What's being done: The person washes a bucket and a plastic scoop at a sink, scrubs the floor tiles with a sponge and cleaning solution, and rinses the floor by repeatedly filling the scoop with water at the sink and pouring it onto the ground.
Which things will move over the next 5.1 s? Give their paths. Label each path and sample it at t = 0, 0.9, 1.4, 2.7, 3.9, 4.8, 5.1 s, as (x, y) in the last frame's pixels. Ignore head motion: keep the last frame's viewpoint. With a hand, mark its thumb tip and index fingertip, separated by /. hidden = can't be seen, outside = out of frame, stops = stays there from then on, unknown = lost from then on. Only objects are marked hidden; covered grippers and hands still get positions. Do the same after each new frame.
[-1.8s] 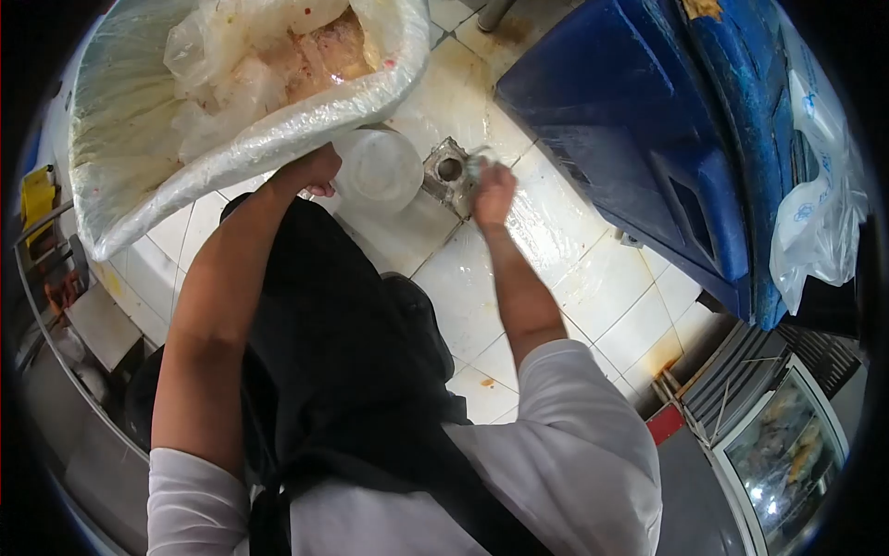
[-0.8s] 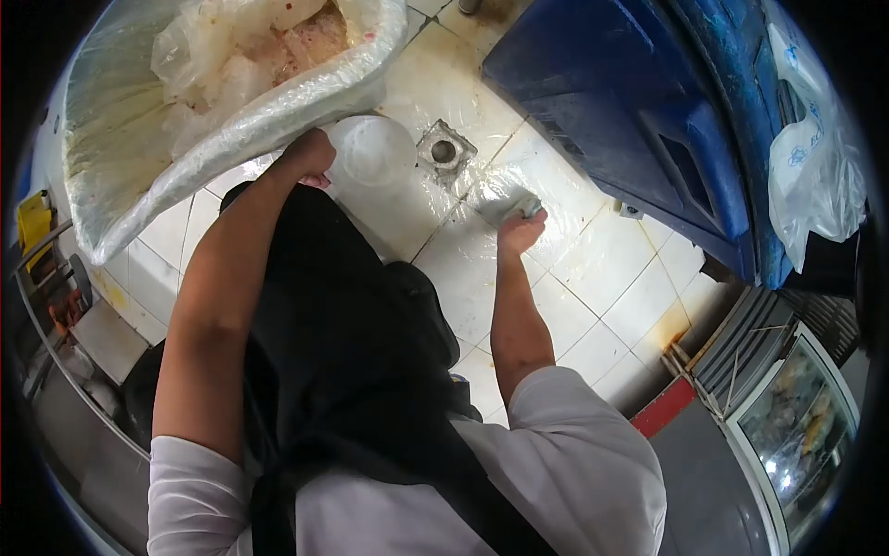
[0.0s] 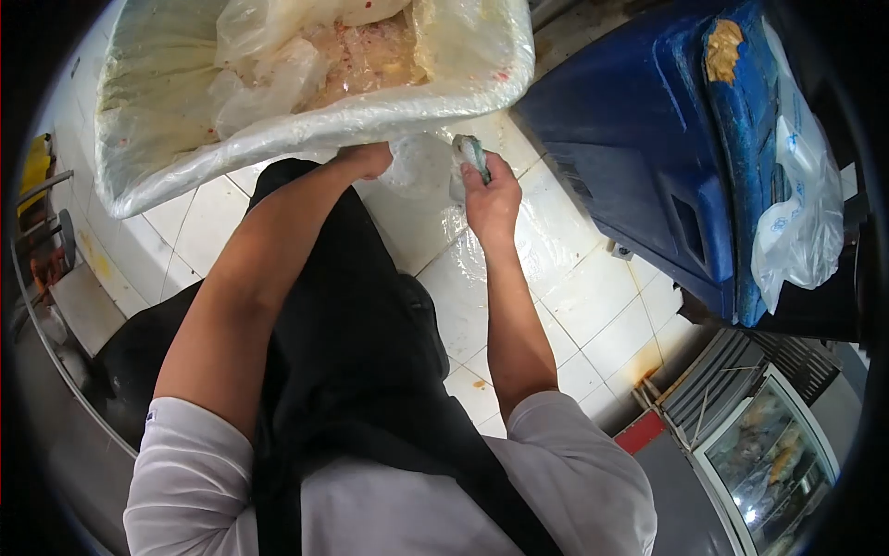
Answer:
translucent round plastic bucket: (417, 165) (562, 513) hidden hidden hidden hidden hidden
green scrubbing sponge: (472, 156) (524, 451) hidden hidden hidden hidden hidden
left hand: (377, 154)/(376, 139) (393, 492)/(392, 462) unknown
right hand: (463, 167)/(471, 157) (673, 460)/(665, 416) unknown

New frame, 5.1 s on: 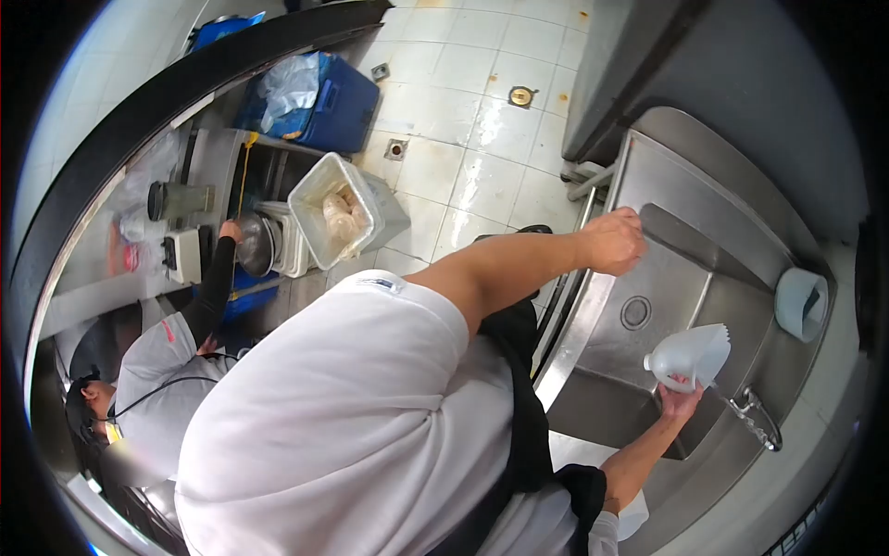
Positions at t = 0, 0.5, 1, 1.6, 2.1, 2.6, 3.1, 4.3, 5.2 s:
plastic scoop cut from a jug: (690, 357) (699, 370) (701, 384) (686, 373) (678, 359) (692, 364) (696, 379) (615, 222) (407, 33)
left hand: (634, 260)/(629, 254) (637, 259)/(639, 254) (642, 265)/(647, 259) (636, 263)/(633, 255) (635, 262)/(630, 255) (630, 257)/(629, 251) (644, 264)/(646, 258) (553, 189)/(559, 173) unknown
right hand: (700, 378)/(690, 368) (694, 391)/(688, 382) (690, 397)/(683, 389) (690, 394)/(678, 384) (684, 381)/(671, 375) (685, 382)/(686, 371) (680, 391)/(675, 386) (659, 307)/(658, 278) unknown

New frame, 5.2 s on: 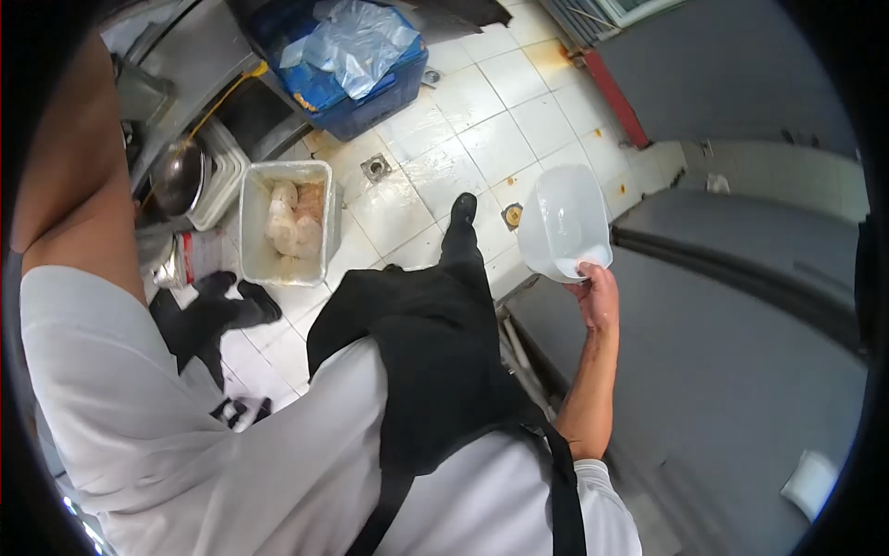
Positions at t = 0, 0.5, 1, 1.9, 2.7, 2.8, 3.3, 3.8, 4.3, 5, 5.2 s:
plastic scoop cut from a jug: (533, 233) (517, 114) (510, 113) (509, 105) (471, 121) (476, 123) (506, 151) (498, 155) (507, 189) (472, 222) (469, 217)

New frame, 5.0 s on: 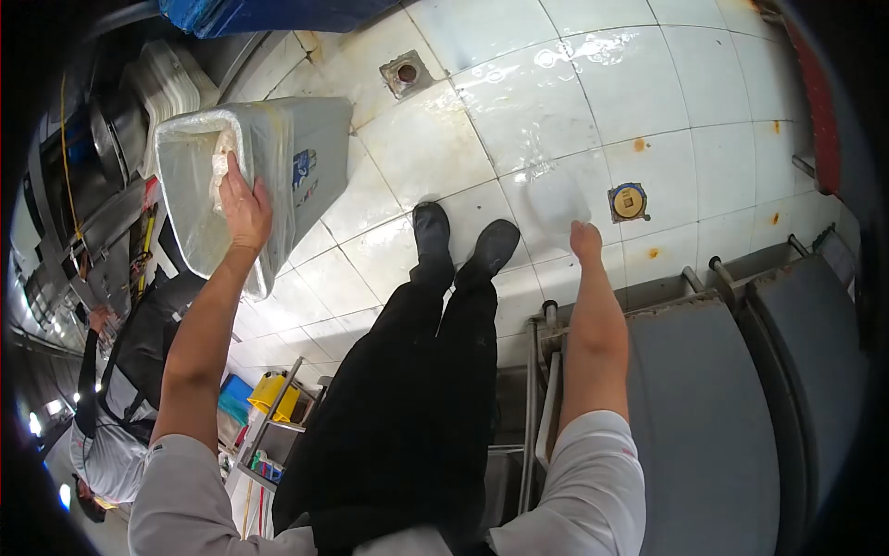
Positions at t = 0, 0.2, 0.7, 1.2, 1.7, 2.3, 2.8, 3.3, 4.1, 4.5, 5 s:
plastic scoop cut from a jug: (553, 203) (550, 195) (543, 219) (504, 212) (463, 217) (392, 268) (378, 276) (375, 505) (438, 550) (474, 546) (470, 525)
left hand: (258, 182)/(231, 152) (257, 183)/(230, 154) (256, 186)/(229, 156) (257, 187)/(231, 159) (255, 187)/(229, 159) (256, 185)/(230, 159) (252, 189)/(227, 161) (211, 281)/(194, 247) (151, 341)/(140, 316) (175, 411)/(166, 395) (206, 438)/(189, 414)
right hand: (576, 220)/(579, 232) (572, 217)/(573, 226) (563, 245)/(565, 251) (523, 224)/(533, 236) (479, 248)/(481, 249) (394, 265)/(405, 282) (391, 261)/(396, 279) (382, 533)/(372, 512) outside (465, 550)/(464, 545) (460, 535)/(462, 528)

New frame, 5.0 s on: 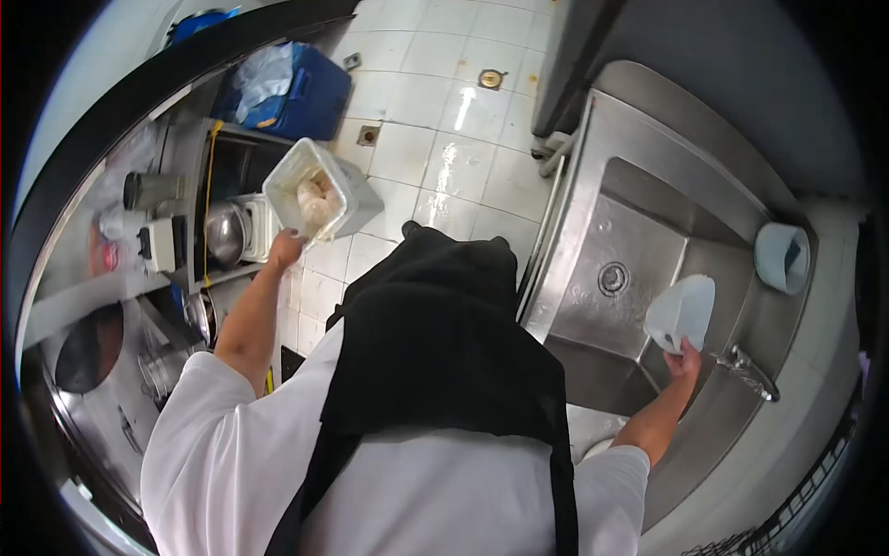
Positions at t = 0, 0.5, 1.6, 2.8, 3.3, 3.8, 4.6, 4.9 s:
plastic scoop cut from a jug: (681, 313) (686, 315) (697, 329) (686, 341) (683, 340) (679, 343) (349, 117) (318, 124)
left hand: (306, 240)/(295, 233) (308, 252)/(298, 252) (316, 237)/(308, 242) (314, 256)/(303, 261) (306, 270)/(304, 272) (316, 258)/(314, 261) (309, 247)/(311, 247) (319, 239)/(321, 240)
right hand: (688, 337)/(684, 334) (687, 336)/(679, 334) (700, 353)/(691, 350) (691, 364)/(680, 359) (685, 358)/(678, 350) (685, 376)/(674, 362) (351, 117)/(364, 120) (316, 118)/(331, 120)

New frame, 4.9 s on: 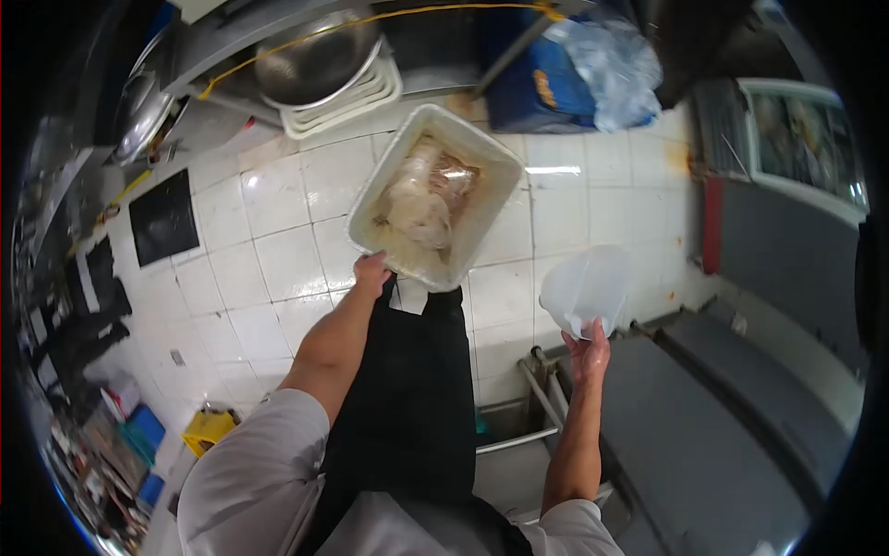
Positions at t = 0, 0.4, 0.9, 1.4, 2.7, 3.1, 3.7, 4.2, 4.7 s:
plastic scoop cut from a jug: (586, 291) (551, 215) (489, 178) (372, 180) (401, 202) (413, 224) (399, 178) (395, 134) (428, 153)
gray trash bin with plastic liner: (435, 197) (430, 200) (339, 237) (302, 245) stops
left hand: (386, 257)/(382, 253) (367, 247)/(363, 246) (262, 262)/(267, 265) (247, 247)/(230, 238) (368, 189)/(360, 164) stops
right hand: (602, 320)/(591, 312) (568, 236)/(560, 240) (500, 197)/(495, 203) (391, 169)/(386, 173) (402, 219)/(398, 221) (420, 236)/(413, 237) (406, 190)/(400, 199) (404, 139)/(394, 143) (431, 165)/(422, 168)

